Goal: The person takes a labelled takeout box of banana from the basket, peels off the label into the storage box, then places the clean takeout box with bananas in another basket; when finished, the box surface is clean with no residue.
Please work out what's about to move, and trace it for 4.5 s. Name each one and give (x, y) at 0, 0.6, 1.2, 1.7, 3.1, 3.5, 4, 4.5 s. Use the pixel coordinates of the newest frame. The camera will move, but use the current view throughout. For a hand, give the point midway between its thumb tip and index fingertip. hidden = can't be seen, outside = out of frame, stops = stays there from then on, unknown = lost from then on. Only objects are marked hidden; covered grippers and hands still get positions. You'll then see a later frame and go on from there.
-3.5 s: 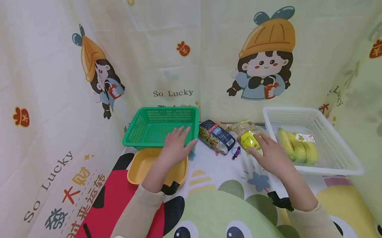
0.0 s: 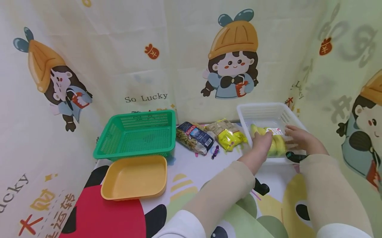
clear plastic box of bananas: (272, 141) (271, 136) (267, 123) (255, 120) (215, 143) (216, 155) (214, 155) (209, 149)
small white banana label sticker: (275, 132) (276, 127) (273, 115) (259, 111) (216, 135) (217, 147) (215, 149) (212, 145)
left hand: (264, 134) (269, 134) (261, 123) (240, 117) (195, 133) (193, 141) (186, 133) (176, 135)
right hand: (289, 127) (291, 122) (291, 110) (278, 107) (238, 116) (229, 124) (231, 127) (237, 131)

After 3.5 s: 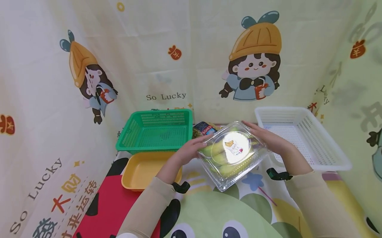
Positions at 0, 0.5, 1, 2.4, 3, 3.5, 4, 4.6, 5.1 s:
clear plastic box of bananas: (233, 155) (231, 155) (226, 149) (223, 170) stops
small white banana label sticker: (233, 147) (232, 150) (229, 145) (225, 165) (223, 166) (223, 167) (222, 166) stops
left hand: (210, 140) (203, 132) (193, 133) (196, 155) (195, 157) stops
right hand: (247, 126) (249, 128) (255, 133) (247, 154) (244, 156) (246, 155) (251, 156) (238, 163) (226, 172)

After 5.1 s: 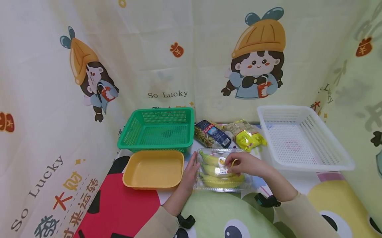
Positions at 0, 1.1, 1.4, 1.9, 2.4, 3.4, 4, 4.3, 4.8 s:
small white banana label sticker: (223, 163) (222, 164) (222, 164) (223, 163) (222, 163) (223, 155) (229, 154) stops
right hand: (228, 171) (228, 171) (227, 168) (226, 167) (226, 167) (228, 155) stops

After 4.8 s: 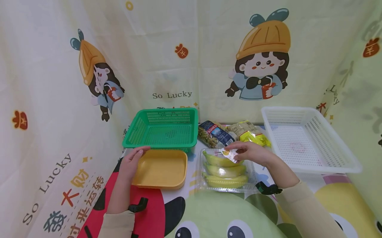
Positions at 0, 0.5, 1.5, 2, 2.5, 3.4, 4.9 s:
small white banana label sticker: (230, 154) (229, 153) (198, 146) (178, 151) (167, 158) (156, 166) (145, 169)
left hand: (143, 150) (126, 156) (132, 157) stops
right hand: (230, 154) (230, 152) (200, 145) (180, 150) (168, 158) (156, 166) (145, 169)

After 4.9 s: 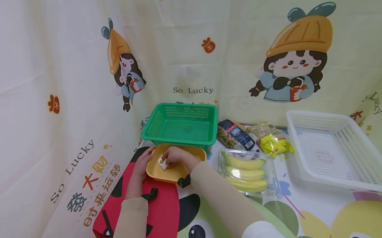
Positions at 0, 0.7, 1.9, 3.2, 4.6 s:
left hand: (153, 151) (153, 151) (153, 150) (155, 148) (221, 156)
right hand: (162, 163) (162, 165) (166, 166) (240, 148) (272, 157)

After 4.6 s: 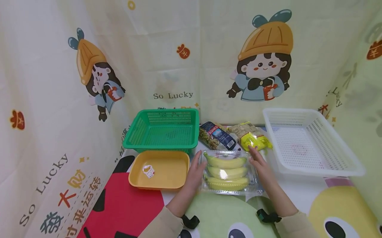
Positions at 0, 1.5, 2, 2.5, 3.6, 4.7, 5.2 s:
clear plastic box of bananas: (227, 173) (228, 172) (228, 167) (221, 155) (187, 129) (170, 126) (168, 127)
left hand: (203, 156) (204, 158) (203, 152) (194, 140) (161, 120) (146, 119) (144, 120)
right hand: (250, 153) (249, 155) (250, 148) (243, 135) (211, 118) (190, 118) (183, 122)

